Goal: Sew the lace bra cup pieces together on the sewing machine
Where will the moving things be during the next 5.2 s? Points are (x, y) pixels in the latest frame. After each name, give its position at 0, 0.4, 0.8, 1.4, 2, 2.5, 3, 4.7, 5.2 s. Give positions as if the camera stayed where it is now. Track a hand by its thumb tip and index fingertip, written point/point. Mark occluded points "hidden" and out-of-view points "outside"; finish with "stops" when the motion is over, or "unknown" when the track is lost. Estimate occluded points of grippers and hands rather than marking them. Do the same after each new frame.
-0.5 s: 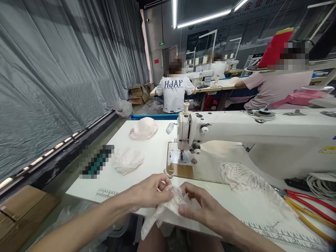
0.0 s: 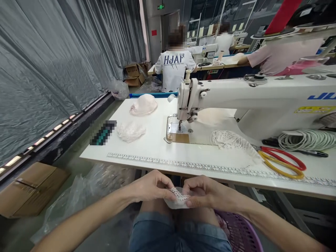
white lace and mesh bra cup piece: (177, 198) (175, 208) (173, 209) (171, 205) (170, 203) (174, 202) (196, 145) (185, 126) (185, 127)
left hand: (180, 200)/(179, 198) (176, 214)/(177, 210) (176, 214)/(175, 212) (177, 212)/(175, 210) (175, 211)/(173, 206) (182, 208)/(175, 205) (186, 148)/(183, 148) (177, 128)/(183, 130) (178, 130)/(178, 134)
right hand: (185, 205)/(186, 205) (183, 212)/(188, 213) (183, 217)/(185, 216) (179, 210)/(185, 210) (178, 209)/(181, 210) (185, 214)/(188, 210) (211, 139)/(211, 145) (186, 141)/(183, 134) (185, 144)/(182, 135)

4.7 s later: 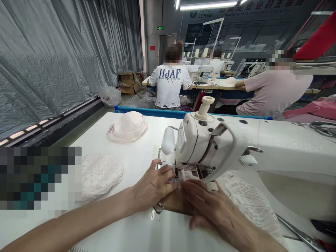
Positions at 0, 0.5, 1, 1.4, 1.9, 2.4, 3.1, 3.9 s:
white lace and mesh bra cup piece: (183, 178) (184, 180) (185, 180) (181, 177) (184, 210) hidden hidden hidden
left hand: (171, 180)/(179, 183) (171, 184)/(172, 189) (170, 181)/(172, 187) (165, 171)/(172, 173) (167, 231)/(182, 201) unknown
right hand: (187, 222)/(179, 194) (184, 227)/(179, 198) (184, 222)/(178, 195) (183, 207)/(180, 183) (202, 227)/(197, 231) unknown

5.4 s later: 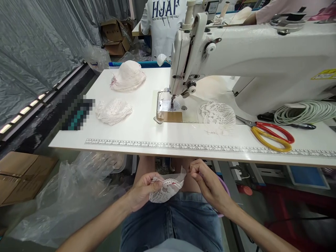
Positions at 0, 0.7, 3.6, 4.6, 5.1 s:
white lace and mesh bra cup piece: (167, 188) (167, 190) hidden (168, 191) (161, 173)
white patterned lace piece: (218, 115) (218, 115) (205, 136) hidden hidden
right hand: (193, 171)/(193, 178) (206, 189)/(196, 195) (181, 160)/(182, 138) (167, 173)/(167, 177) (159, 182)/(158, 173)

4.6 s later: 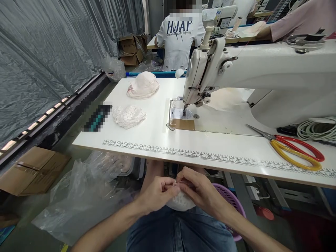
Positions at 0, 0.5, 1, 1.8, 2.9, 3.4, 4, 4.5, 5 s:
white lace and mesh bra cup piece: (180, 198) (173, 179) (175, 199) (175, 195) (175, 202) (180, 199) (187, 207) (189, 200) (187, 197)
left hand: (181, 185)/(182, 195) (169, 182)/(175, 177) (168, 194)/(170, 174) (175, 198)/(172, 197) (169, 203)/(169, 203) (170, 203)/(169, 199) (178, 214)/(184, 197) (179, 188)/(182, 188) (166, 186)/(182, 182)
right hand: (179, 180)/(179, 183) (170, 188)/(170, 179) (180, 188)/(179, 191) (177, 192)/(181, 195) (181, 202)/(181, 204) (187, 200)/(190, 205) (195, 199)/(193, 202) (198, 204)/(201, 215) (197, 198)/(198, 204)

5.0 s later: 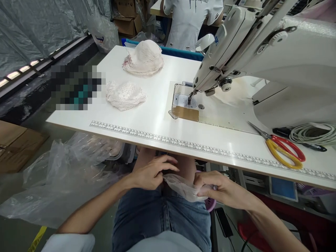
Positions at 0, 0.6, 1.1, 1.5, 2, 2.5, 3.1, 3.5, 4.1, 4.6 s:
white lace and mesh bra cup piece: (185, 189) (184, 188) (186, 189) (182, 192) (184, 196) (179, 195) (178, 193) (177, 193) (175, 194) (173, 195)
left hand: (163, 177)/(181, 173) (176, 190)/(174, 185) (180, 197)/(180, 191) (180, 196)/(180, 193) (180, 205)/(180, 200) (176, 199)/(178, 198) (179, 200)/(176, 197) (178, 205)/(175, 200) (177, 198)/(172, 198) (176, 201)/(169, 200)
right hand: (197, 192)/(197, 196) (193, 185)/(193, 188) (193, 188)/(193, 190) (191, 190)/(191, 192) (184, 196)/(185, 200) (182, 197)/(184, 197) (181, 197)/(182, 197) (178, 197)/(179, 199) (181, 193)/(181, 187) (179, 199)/(181, 195)

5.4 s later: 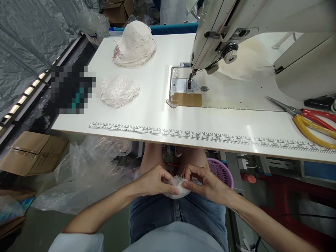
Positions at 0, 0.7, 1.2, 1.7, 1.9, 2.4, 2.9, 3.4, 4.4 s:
white lace and mesh bra cup piece: (177, 188) (179, 190) (178, 191) (178, 188) (177, 192) (176, 190) (175, 188) (175, 189) (173, 194)
left hand: (181, 194)/(176, 194) (180, 197)/(176, 197) (180, 197)/(170, 198) (182, 201)/(174, 199) (180, 197)/(174, 197) (175, 198)/(175, 196) (175, 200)/(176, 192) (178, 195)/(174, 192) (172, 200)/(171, 197)
right hand: (182, 182)/(188, 184) (181, 196)/(180, 193) (178, 194)/(186, 195) (179, 194)/(185, 197) (178, 193)/(185, 195) (181, 190)/(186, 192) (176, 190)/(182, 193) (175, 192)/(180, 191) (181, 192)/(183, 193)

